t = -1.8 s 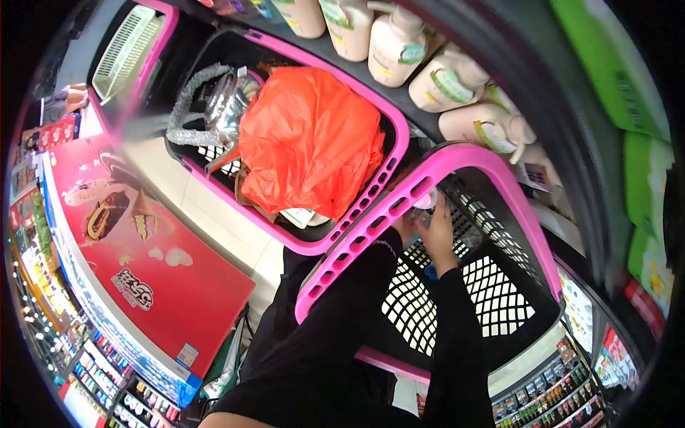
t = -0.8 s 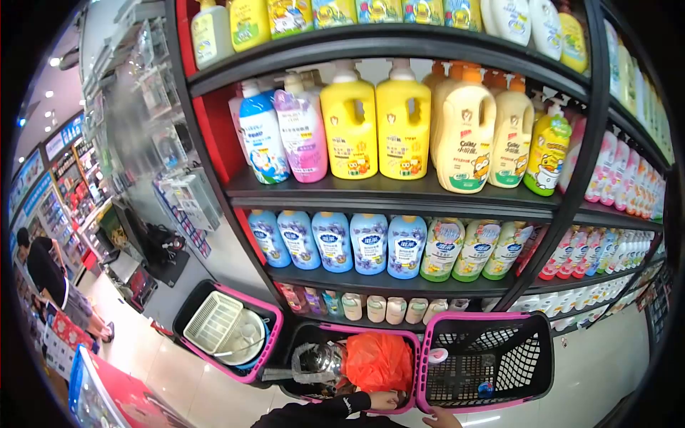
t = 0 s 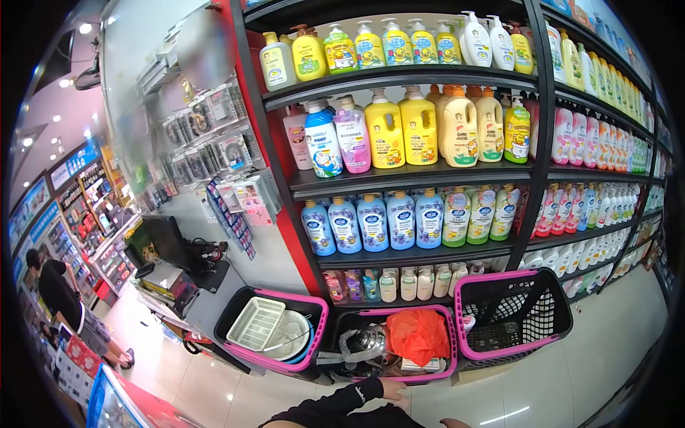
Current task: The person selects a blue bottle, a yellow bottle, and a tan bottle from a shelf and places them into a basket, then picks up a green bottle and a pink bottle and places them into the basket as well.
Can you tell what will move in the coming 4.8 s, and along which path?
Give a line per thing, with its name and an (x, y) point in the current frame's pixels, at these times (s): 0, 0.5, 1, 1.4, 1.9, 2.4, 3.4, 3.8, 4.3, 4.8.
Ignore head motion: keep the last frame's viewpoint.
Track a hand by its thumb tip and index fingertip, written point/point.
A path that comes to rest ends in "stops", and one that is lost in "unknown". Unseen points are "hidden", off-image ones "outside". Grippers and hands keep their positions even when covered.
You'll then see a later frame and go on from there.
blue and white pump bottle: (323, 141) (323, 141) (323, 141) (322, 140) (321, 141) (311, 145) (394, 250) (491, 354) (524, 348) (523, 296)
left hand: (401, 399)/(405, 388) (351, 346)/(353, 334) (308, 197)/(308, 186) (324, 157)/(312, 149) (327, 154)/(326, 146) (316, 155)/(315, 147) (400, 291)/(404, 259) (474, 391)/(490, 352) (505, 383)/(514, 354) (515, 330)/(517, 310)
right hand: outside/(438, 421) (405, 395)/(405, 380) (334, 248)/(331, 234) (327, 178)/(332, 157) (329, 176)/(335, 154) (319, 165)/(332, 151) (403, 302)/(424, 261) (488, 381)/(520, 330) (523, 370)/(530, 336) (530, 312)/(525, 288)

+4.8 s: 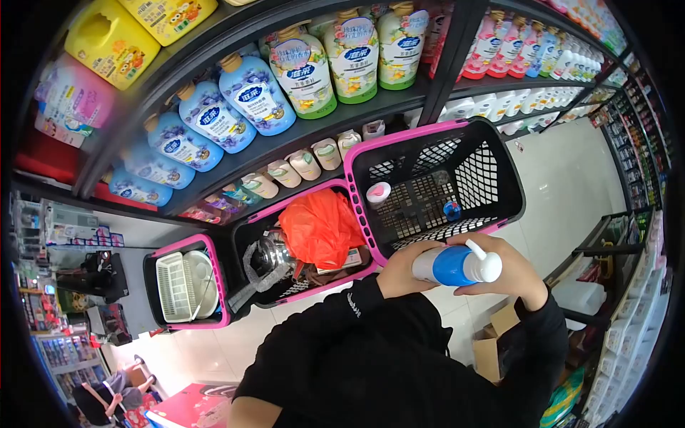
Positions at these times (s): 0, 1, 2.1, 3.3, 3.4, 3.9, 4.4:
blue and white pump bottle: (449, 265) (413, 210) (395, 212) (386, 210) stops
left hand: (439, 286)/(442, 246) (407, 225)/(406, 229) (378, 222)/(385, 215) (430, 231)/(426, 231) (423, 233)/(423, 228) (377, 277)/(380, 264) (392, 321)/(395, 308)
right hand: (462, 295)/(454, 243) (420, 217)/(412, 198) (391, 216)/(384, 205) (432, 231)/(427, 224) (430, 231)/(426, 222) (407, 288)/(403, 269) (405, 346)/(409, 325)

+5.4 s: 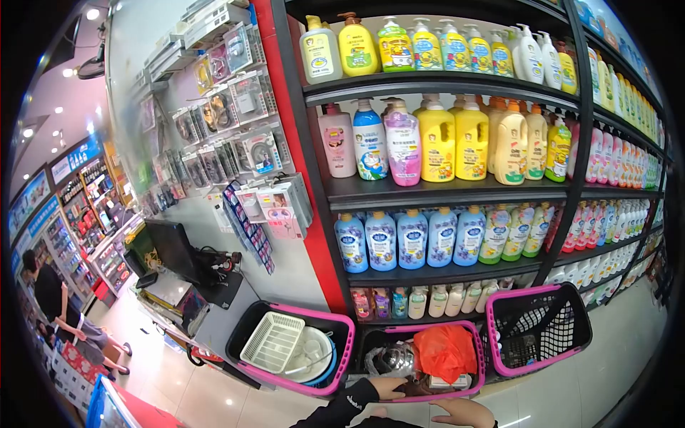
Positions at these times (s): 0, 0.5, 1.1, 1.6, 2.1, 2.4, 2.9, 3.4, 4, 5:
purple and white pump bottle: (402, 146) (402, 146) (403, 145) (404, 145) (397, 149) (390, 161) (479, 267) (572, 370) (574, 351) (559, 320)
left hand: (405, 397)/(411, 382) (353, 302)/(361, 287) (404, 159)/(385, 145) (412, 156)/(410, 147) (406, 162)/(399, 150) (401, 181)/(391, 161) (476, 313)/(473, 272) (550, 403)/(556, 361) (560, 383)/(561, 355) (553, 342)/(540, 331)
right hand: (436, 418)/(433, 402) (395, 304)/(394, 288) (412, 177)/(421, 155) (404, 177)/(422, 160) (394, 184)/(418, 160) (394, 205)/(420, 175) (480, 318)/(513, 258) (565, 389)/(590, 341) (574, 373)/(581, 335) (564, 326)/(563, 306)

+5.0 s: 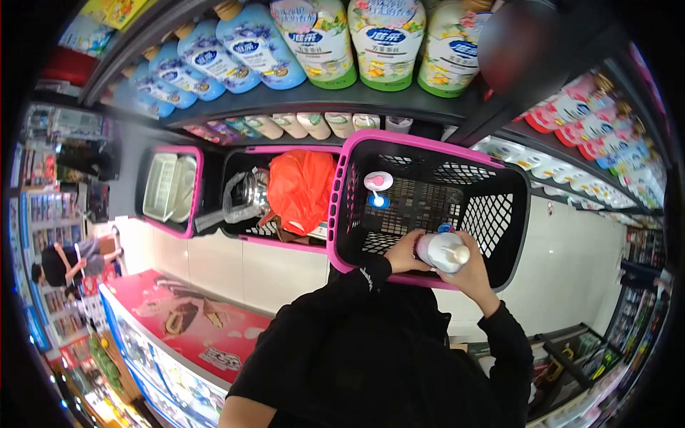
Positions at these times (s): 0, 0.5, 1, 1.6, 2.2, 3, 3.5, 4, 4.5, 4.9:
purple and white pump bottle: (440, 251) (406, 229) (388, 224) (377, 220) (372, 225) (366, 221) (372, 219) (373, 225) stops
left hand: (426, 267)/(423, 231) (394, 226)/(413, 228) (377, 218)/(389, 215) (367, 217)/(377, 220) (371, 222)/(372, 222) (370, 224)/(366, 223) (377, 222)/(367, 221) (399, 244)/(397, 235) (320, 280)/(337, 260) (300, 298)/(308, 283)
right hand: (440, 271)/(459, 234) (404, 240)/(416, 213) (388, 237)/(396, 213) (381, 233)/(383, 211) (381, 237)/(382, 218) (374, 232)/(371, 212) (381, 230)/(379, 211) (384, 254)/(389, 245) (368, 300)/(382, 280) (334, 331)/(347, 308)

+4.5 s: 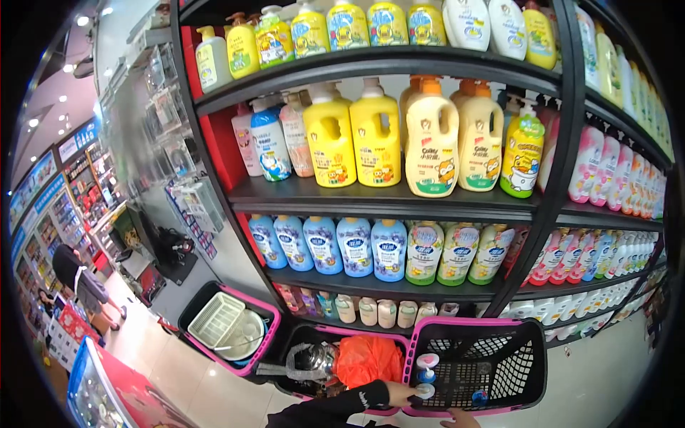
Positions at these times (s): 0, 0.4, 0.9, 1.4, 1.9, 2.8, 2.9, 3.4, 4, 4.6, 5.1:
yellow pump bottle with handle: (330, 140) (330, 140) (330, 140) (330, 140) (330, 140) (327, 142) (327, 144) (312, 148) (290, 183) (356, 327) outside
left hand: (410, 406)/(421, 393) (385, 426)/(391, 416) outside/(351, 422) (268, 289)/(273, 275) (311, 176)/(302, 156) (329, 165)/(331, 153) (328, 166)/(329, 153) (314, 171)/(315, 151) (290, 214)/(294, 187) (366, 390)/(374, 320) outside
right hand: (442, 422)/(449, 409) outside/(428, 427) outside (357, 407)/(364, 391) (341, 200)/(347, 176) (341, 117)/(337, 103) (342, 119)/(338, 104) (324, 125)/(322, 109) (303, 161)/(303, 142) (371, 324)/(392, 255) outside

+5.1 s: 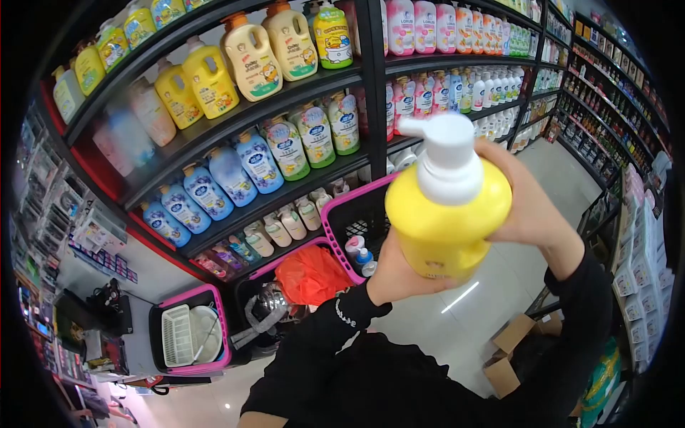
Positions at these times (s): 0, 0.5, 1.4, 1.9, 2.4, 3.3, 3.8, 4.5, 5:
yellow pump bottle with handle: (446, 214) (446, 195) (405, 210) (398, 220) (387, 233) (377, 238) stops
left hand: (452, 282)/(430, 210) (449, 241)/(434, 195) (410, 229)/(401, 216) (385, 227)/(397, 221) (378, 234)/(385, 233) (366, 246)/(369, 243) (417, 234)/(413, 240) (392, 246)/(391, 242) (379, 331)/(381, 316)
right hand: (472, 232)/(455, 154) (459, 206)/(447, 169) (407, 201)/(400, 203) (406, 222)/(396, 220) (400, 234)/(392, 230) (387, 241)/(380, 235) (413, 238)/(415, 238) (407, 268)/(402, 264) (415, 331)/(413, 317)

